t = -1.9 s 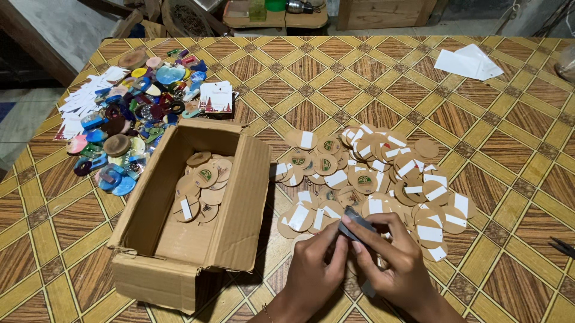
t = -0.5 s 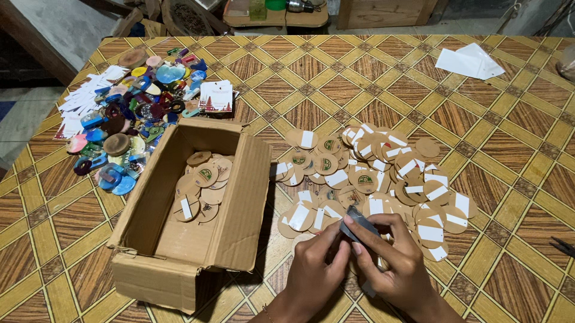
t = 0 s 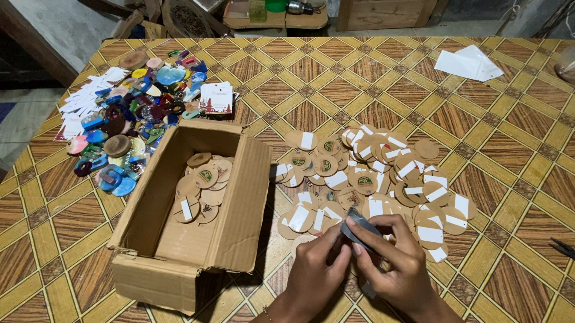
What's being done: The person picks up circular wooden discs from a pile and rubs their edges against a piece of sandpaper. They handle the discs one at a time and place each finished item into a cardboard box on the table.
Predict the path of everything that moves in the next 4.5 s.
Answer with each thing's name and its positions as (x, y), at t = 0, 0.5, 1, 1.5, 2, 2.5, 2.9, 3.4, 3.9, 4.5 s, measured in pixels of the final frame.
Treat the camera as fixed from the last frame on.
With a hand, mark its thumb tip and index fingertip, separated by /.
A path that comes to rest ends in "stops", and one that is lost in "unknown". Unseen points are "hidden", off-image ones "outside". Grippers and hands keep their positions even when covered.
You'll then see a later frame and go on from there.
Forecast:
round wooden disc with green logo: hidden (345, 237) (344, 229) (331, 225) (334, 224) (334, 227) (339, 231) (340, 234) (339, 231) (345, 234)
folded dark gray sandpaper: (359, 229) (356, 228) (369, 213) (353, 232) (346, 243) (354, 231) (363, 224) (362, 226) (347, 249) (346, 257)
left hand: (346, 245)/(351, 229) (347, 243)/(353, 215) (344, 231)/(352, 215) (325, 216)/(344, 207) (326, 215)/(346, 208) (330, 218)/(348, 209) (337, 224)/(355, 218) (334, 220)/(351, 225) (337, 223)/(359, 220) (343, 227)/(366, 222)
right hand: (359, 243)/(353, 220) (358, 242)/(354, 222) (368, 229)/(365, 207) (347, 250)/(347, 228) (345, 258)/(341, 238) (347, 251)/(349, 227) (366, 236)/(358, 221) (365, 239)/(359, 226) (354, 257)/(342, 245) (350, 263)/(345, 252)

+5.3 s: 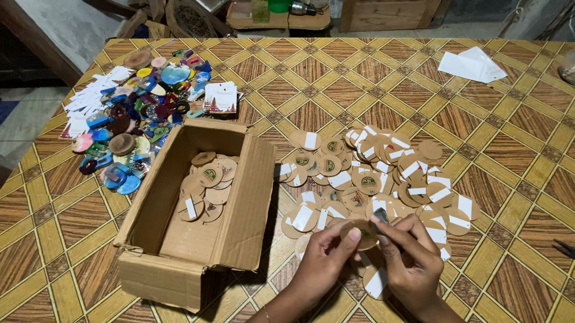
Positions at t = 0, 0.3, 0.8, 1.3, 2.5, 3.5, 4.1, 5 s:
round wooden disc with green logo: (359, 235) (367, 242) (358, 233) (345, 229) (350, 237) (344, 229) stops
folded dark gray sandpaper: (382, 219) (382, 216) (379, 217) (356, 240) (371, 228) (351, 243) (349, 240) (361, 233)
left hand: (359, 232)/(372, 227) (365, 244)/(365, 221) (352, 230)/(357, 209) (340, 218)/(348, 206) (347, 225)/(354, 214) (342, 220)/(348, 209) (340, 220)/(345, 207) (339, 221)/(344, 209)
right hand: (379, 236)/(380, 216) (378, 231)/(378, 214) (376, 232)/(374, 214) (367, 245)/(355, 238) (375, 239)/(367, 226) (363, 254)/(352, 240) (355, 253)/(343, 240) (360, 244)/(357, 227)

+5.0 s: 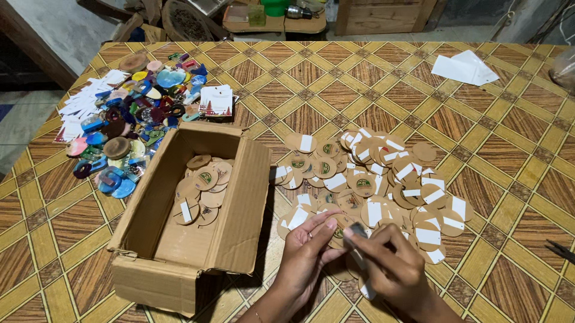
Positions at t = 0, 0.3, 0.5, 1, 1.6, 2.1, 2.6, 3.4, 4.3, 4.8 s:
folded dark gray sandpaper: (356, 235) (365, 225) (357, 237) (353, 234) (367, 224) (367, 224) (367, 222) (366, 221) stops
left hand: (334, 223)/(339, 211) (338, 226)/(343, 215) (337, 224)/(341, 213) (334, 223)/(335, 216) (340, 227)/(341, 215) (344, 231)/(344, 217) (346, 233)/(347, 222) (352, 239)/(355, 225) (340, 230)/(342, 218) (340, 228)/(341, 215)
right hand: (356, 246)/(352, 229) (363, 241)/(361, 224) (359, 246)/(353, 233) (361, 247)/(351, 230) (363, 236)/(359, 216) (364, 237)/(361, 216) (364, 236)/(360, 215) (366, 234)/(359, 215) (361, 237)/(353, 217) (360, 236)/(355, 215)

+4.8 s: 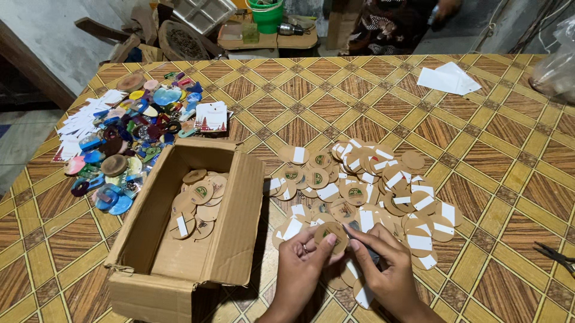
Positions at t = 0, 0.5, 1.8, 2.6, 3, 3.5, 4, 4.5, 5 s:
round wooden disc with green logo: (331, 239) (332, 239) (331, 241) (331, 239) (334, 242) (333, 248) (334, 247) (335, 247) (329, 255)
folded dark gray sandpaper: (355, 232) (354, 232) (357, 234) (356, 231) (355, 233) (347, 237) (351, 233) (351, 231) (346, 240)
left hand: (333, 237)/(334, 224) (333, 237)/(334, 226) (334, 237)/(336, 234) (334, 236)/(337, 231) (338, 238)/(343, 232) (344, 249)/(345, 258) (342, 251)/(344, 260) (342, 252)/(336, 268) (342, 253)/(344, 258)
right hand: (353, 245)/(347, 224) (354, 244)/(347, 224) (354, 244)/(347, 225) (353, 242)/(346, 224) (352, 244)/(346, 223) (348, 251)/(339, 229) (350, 250)/(338, 227) (354, 251)/(338, 231) (352, 254)/(337, 235)

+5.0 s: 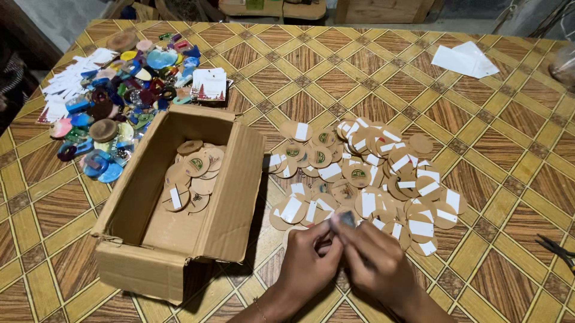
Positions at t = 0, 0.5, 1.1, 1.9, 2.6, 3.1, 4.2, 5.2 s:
round wooden disc with green logo: (327, 236) (340, 230) (329, 235) (332, 217) (324, 210) (327, 215) (333, 220) (337, 221)
folded dark gray sandpaper: (346, 222) (358, 209) (345, 220) (359, 216) (352, 218) (348, 220) (359, 215) (354, 213)
left hand: (341, 235)/(343, 240) (344, 234)/(342, 245) (338, 236)/(336, 247) (335, 222)/(337, 208) (323, 212)/(322, 201) (327, 216)/(326, 211) (334, 222)/(341, 219) (335, 223)/(334, 199)
right hand: (350, 236)/(338, 216) (356, 227)/(345, 205) (349, 234)/(336, 214) (352, 227)/(348, 204) (347, 240)/(342, 215) (342, 242)/(339, 223) (356, 232)/(350, 212) (357, 229)/(344, 210)

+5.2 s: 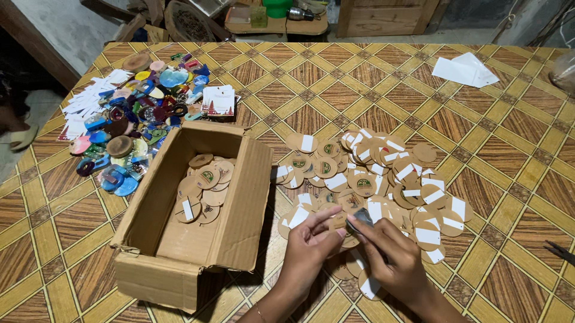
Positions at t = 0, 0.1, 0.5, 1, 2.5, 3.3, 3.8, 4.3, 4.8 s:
round wooden disc with green logo: (344, 230) (344, 229) (338, 226) (332, 225) (328, 222) (334, 230) (332, 227) (337, 229) (330, 221)
folded dark gray sandpaper: (360, 221) (358, 221) (356, 222) (348, 227) (350, 228) (368, 211) (349, 224) (357, 220) (342, 239)
left hand: (342, 231)/(341, 208) (341, 227)/(346, 212) (332, 220)/(337, 208) (328, 218)/(329, 212) (325, 213)/(336, 203) (331, 220)/(335, 230) (335, 225)/(336, 209) (332, 221)/(331, 212) (329, 216)/(331, 210)
right hand: (364, 237)/(351, 218) (360, 239)/(350, 220) (361, 242)/(346, 222) (353, 246)/(339, 225) (354, 247)/(339, 229) (368, 227)/(359, 203) (356, 241)/(344, 217) (362, 240)/(347, 220) (358, 254)/(338, 234)

